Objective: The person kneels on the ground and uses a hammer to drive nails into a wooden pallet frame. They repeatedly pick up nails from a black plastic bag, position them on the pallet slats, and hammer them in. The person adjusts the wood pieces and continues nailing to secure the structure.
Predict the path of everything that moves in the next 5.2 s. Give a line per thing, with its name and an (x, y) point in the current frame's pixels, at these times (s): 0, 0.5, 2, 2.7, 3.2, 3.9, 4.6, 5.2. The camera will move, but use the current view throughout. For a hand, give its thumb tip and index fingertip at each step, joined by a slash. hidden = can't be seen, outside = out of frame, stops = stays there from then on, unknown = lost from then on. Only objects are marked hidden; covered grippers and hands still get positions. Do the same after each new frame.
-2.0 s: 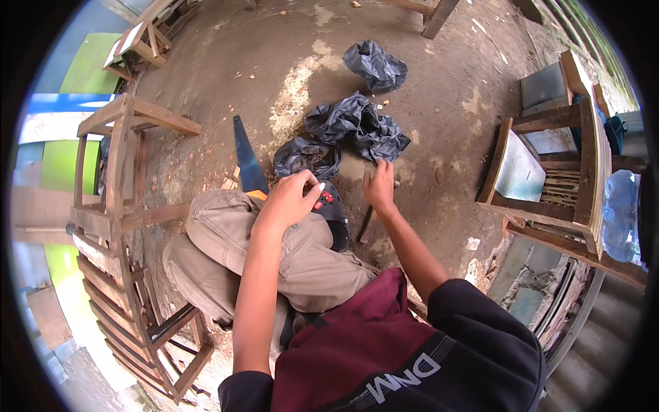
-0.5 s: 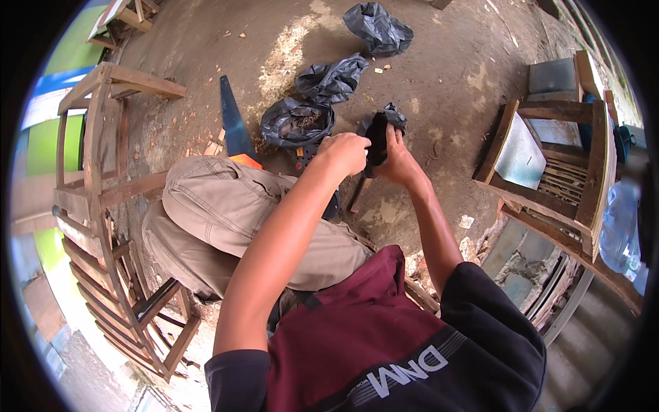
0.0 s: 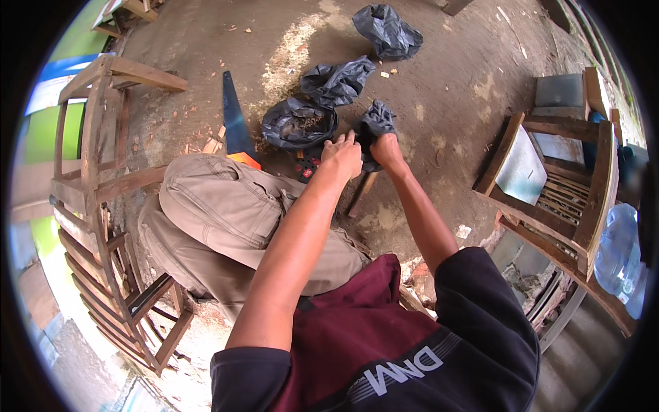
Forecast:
claw hammer with wooden handle: (364, 190) (364, 190) (364, 190) (364, 190) (364, 190) (376, 164) (243, 181) (191, 186)
black plastic bag of nails: (376, 130) (379, 125) (389, 138) (371, 131) stops
small metal nail: hidden hidden hidden (370, 129) (366, 139) (301, 135) (78, 204) (85, 196)
left hand: (358, 163)/(355, 144) (367, 160)/(360, 144) (359, 161)/(348, 153) (346, 136)/(337, 132) (366, 142)/(367, 137) (314, 136)/(314, 128) (75, 206)/(78, 202) (81, 198)/(81, 198)
right hand: (375, 136)/(370, 131) (368, 129)/(370, 127) (377, 148)/(379, 146) (373, 131)/(372, 131) (367, 137)/(366, 132) (365, 174)/(389, 174) (267, 167)/(248, 177) (214, 200)/(203, 203)

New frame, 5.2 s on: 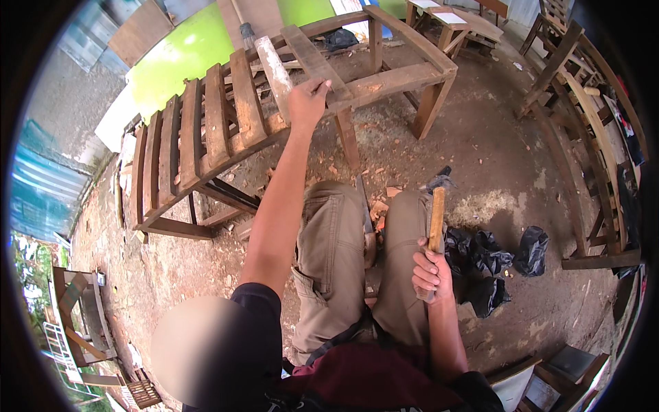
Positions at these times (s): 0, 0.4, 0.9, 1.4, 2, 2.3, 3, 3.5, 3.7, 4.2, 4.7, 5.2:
claw hammer with wooden handle: (436, 229) (422, 201) (358, 77) (364, 91) (352, 92) (351, 90) (352, 85) (352, 79) (352, 77) (357, 82) (348, 79) (348, 46)
small metal nail: (328, 87) (333, 89) (338, 88) (339, 88) (339, 90) (339, 91) (341, 90) (340, 91) (341, 91) (340, 89) hidden hidden
left hand: (329, 83)/(321, 81) (333, 85)/(328, 82) (339, 86)/(333, 83) (339, 85)/(333, 83) (338, 87)/(332, 84) (338, 88)/(333, 86) (341, 87)/(334, 85) (340, 89)/(335, 87) (341, 88)/(335, 85) (340, 88)/(332, 84) (333, 76)/(331, 65) (335, 78)/(334, 66)
right hand: (430, 250)/(422, 242) (409, 227)/(401, 216) (369, 98)/(383, 113) (372, 114)/(388, 130) (361, 108)/(376, 118) (360, 106)/(376, 111) (363, 99)/(378, 105) (365, 98)/(379, 110) (365, 94)/(379, 108) (363, 93)/(379, 107) (366, 101)/(382, 110) (370, 79)/(388, 93)

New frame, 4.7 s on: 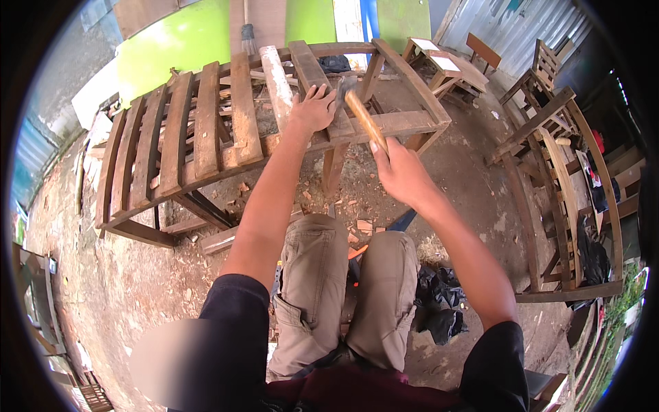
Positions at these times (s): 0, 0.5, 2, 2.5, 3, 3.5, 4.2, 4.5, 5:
claw hammer with wooden handle: (367, 123) (383, 99) (378, 128) (404, 97) (436, 80) (507, 106) (401, 124) (374, 157) (374, 163)
right hand: (374, 145)/(384, 156) (387, 128)/(397, 142) (382, 154)/(393, 166) (409, 120)/(394, 150) (429, 119)/(405, 142) (458, 132)/(420, 143) (411, 146)/(402, 178) (384, 175)/(384, 204) (383, 188)/(385, 211)

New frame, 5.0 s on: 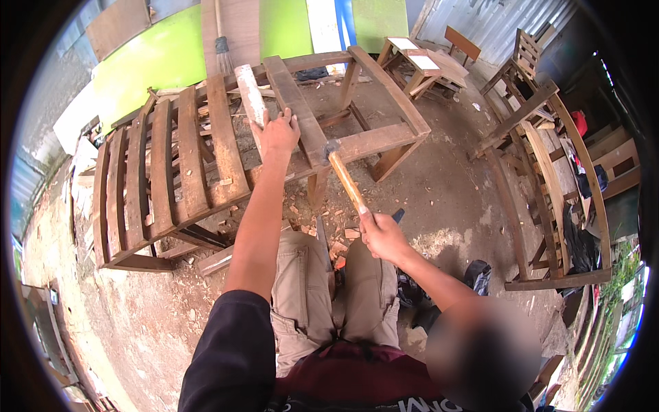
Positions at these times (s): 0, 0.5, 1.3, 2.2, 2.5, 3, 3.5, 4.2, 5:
claw hammer with wooden handle: (349, 185) (373, 137) (353, 177) (329, 197) (358, 247) (345, 272) (342, 272) (345, 273) (356, 267)
left hand: (293, 119)/(288, 110) (283, 117)/(277, 109) (296, 114)/(290, 106) (285, 117)/(276, 107) (307, 120)/(269, 105) (306, 120)/(269, 100) (303, 118)/(269, 99) (308, 123)/(283, 100) (371, 256)/(365, 258)
right hand: (360, 210)/(363, 230) (381, 169)/(376, 195) (365, 200)/(368, 227) (336, 224)/(334, 251) (359, 271)/(352, 289) (347, 286)/(341, 302) (341, 286)/(339, 304) (342, 281)/(339, 300) (346, 292)/(350, 289)

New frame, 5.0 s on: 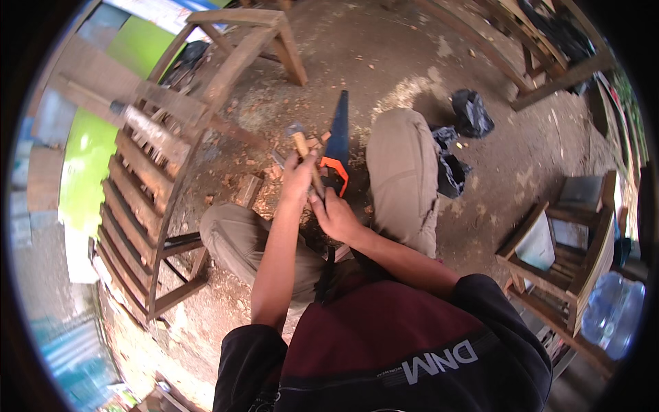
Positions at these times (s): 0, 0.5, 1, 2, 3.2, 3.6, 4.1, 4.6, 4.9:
claw hammer with wooden handle: (311, 170) (352, 173) (361, 186) stops
black plastic bag of nails: (451, 175) (454, 179) (429, 178) (432, 192) (443, 201) (445, 218) (442, 214) (453, 195) (453, 195)
small metal nail: hidden hidden hidden hidden hidden hidden hidden (461, 197) (468, 173)
left hand: (316, 151)/(316, 156) (362, 144)/(351, 164) (370, 156)/(375, 164) (383, 156)/(378, 166) (376, 154)/(375, 165) (374, 154)/(372, 165) (376, 155)/(371, 166) (377, 155)/(374, 165) (380, 162)/(380, 166)
right hand: (315, 200)/(324, 194) (473, 172)/(468, 172) (423, 184)/(429, 172) (421, 191)/(423, 180) (438, 200)/(445, 192) (437, 219)/(444, 207) (436, 208)/(446, 195) (452, 192)/(454, 195) (467, 171)/(462, 182)

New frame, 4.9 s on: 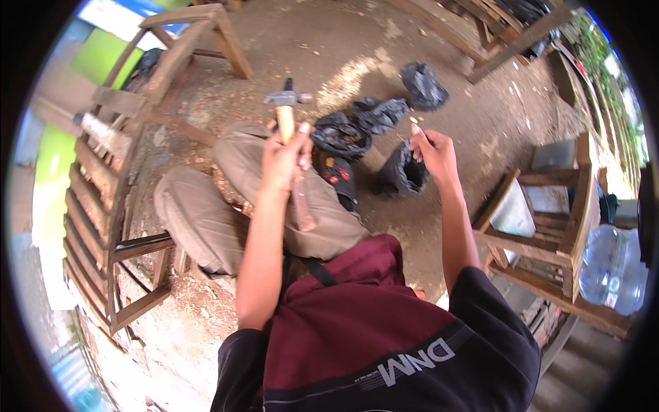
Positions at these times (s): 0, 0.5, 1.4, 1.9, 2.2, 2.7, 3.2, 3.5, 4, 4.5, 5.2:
claw hammer with wooden handle: (293, 157) (244, 182) (244, 197) (163, 196) (113, 149) (141, 76) (102, 83) (101, 92) (106, 81) (116, 75) (115, 78)
small metal nail: (415, 133) (269, 157) (263, 182) (168, 223) (138, 249) (95, 189) hidden hidden hidden hidden hidden
left hand: (307, 125)/(309, 131) (258, 158)/(260, 155) (240, 171)/(246, 172) (151, 219)/(181, 216) (132, 244)/(143, 239) (93, 184)/(101, 182) (128, 102)/(132, 106) (131, 101)/(135, 104) (132, 100)/(135, 104) (117, 129)/(124, 132) (114, 133)/(122, 134)
right hand: (413, 130)/(410, 145) (269, 154)/(270, 173) (258, 193)/(269, 189) (151, 206)/(173, 211) (100, 174)/(118, 175) (133, 88)/(144, 88) (106, 76)/(113, 70) (104, 84)/(109, 79) (109, 79)/(114, 76) (115, 80)/(120, 75) (116, 78)/(125, 75)

